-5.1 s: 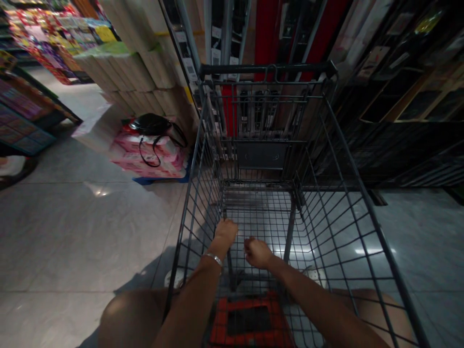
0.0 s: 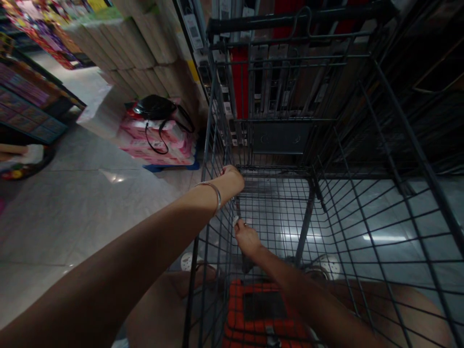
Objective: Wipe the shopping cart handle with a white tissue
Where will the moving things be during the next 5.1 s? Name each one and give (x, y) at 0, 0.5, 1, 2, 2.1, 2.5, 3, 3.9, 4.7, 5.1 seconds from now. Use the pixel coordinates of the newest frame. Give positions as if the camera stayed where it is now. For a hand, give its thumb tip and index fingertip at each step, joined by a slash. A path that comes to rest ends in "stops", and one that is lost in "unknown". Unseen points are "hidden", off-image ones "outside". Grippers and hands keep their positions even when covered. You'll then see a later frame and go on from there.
small white tissue: (236, 221) (247, 219) (259, 217) (251, 207) (258, 207) (290, 211) (260, 222) (271, 210) (270, 220) (270, 225)
right hand: (240, 233)/(236, 231) (242, 217)/(238, 214) (265, 224)/(260, 218) (258, 215)/(255, 208) (266, 215)/(261, 208) (292, 209)/(292, 213) (268, 228)/(262, 223) (281, 215)/(270, 212) (283, 231)/(276, 233) (275, 227)/(270, 230)

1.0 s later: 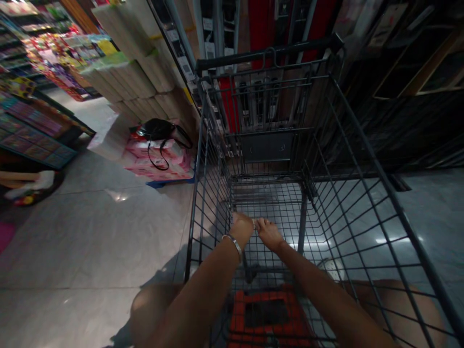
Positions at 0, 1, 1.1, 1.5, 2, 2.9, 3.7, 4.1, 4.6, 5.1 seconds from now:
small white tissue: (254, 223) (247, 215) (253, 214) (283, 215) (255, 228) (264, 215) (265, 225) (265, 230) (280, 231) (295, 231)
left hand: (251, 232)/(247, 224) (258, 240)/(246, 224) (259, 240)/(247, 224) (261, 240)/(249, 223) (261, 248)/(249, 223) (259, 249)/(249, 223) stops
right hand: (261, 229)/(256, 224) (254, 221)/(251, 215) (261, 221)/(257, 215) (284, 213)/(286, 217) (263, 234)/(258, 229) (273, 220)/(264, 217) (277, 235)/(272, 238) (269, 232)/(265, 235) (267, 239)/(263, 239) (302, 235)/(297, 233)

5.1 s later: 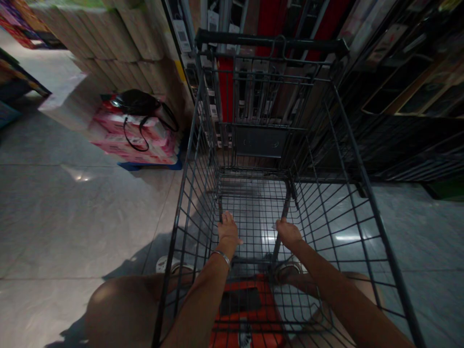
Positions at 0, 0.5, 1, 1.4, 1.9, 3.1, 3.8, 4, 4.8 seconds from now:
left hand: (239, 243)/(234, 215) (237, 244)/(233, 216) (235, 238)/(229, 210) (233, 233)/(228, 206) (229, 222)/(228, 206) (231, 242)/(225, 213) (230, 245)/(227, 216) (229, 246)/(226, 216) (222, 236)/(225, 215)
right hand: (282, 229)/(278, 227) (281, 223)/(278, 220) (278, 217)/(274, 214) (276, 212)/(271, 209) (232, 227)/(229, 224) (247, 239)/(243, 233) (269, 207)/(264, 204) (267, 208)/(263, 205) (231, 241)/(226, 235)

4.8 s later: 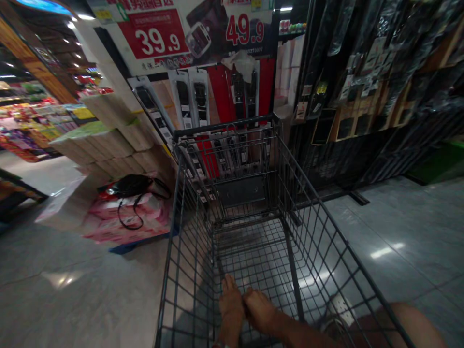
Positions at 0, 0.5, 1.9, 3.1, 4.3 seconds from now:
small white tissue: hidden (272, 263) (262, 268) (257, 258) (260, 246)
left hand: (239, 308)/(236, 277) (247, 321)/(234, 278) (260, 303)/(254, 277) (261, 309)/(259, 279) (264, 307)/(261, 278)
right hand: (250, 312)/(243, 305) (280, 268)/(274, 269) (269, 273)/(261, 272) (261, 258)/(256, 258) (263, 249)/(259, 249)

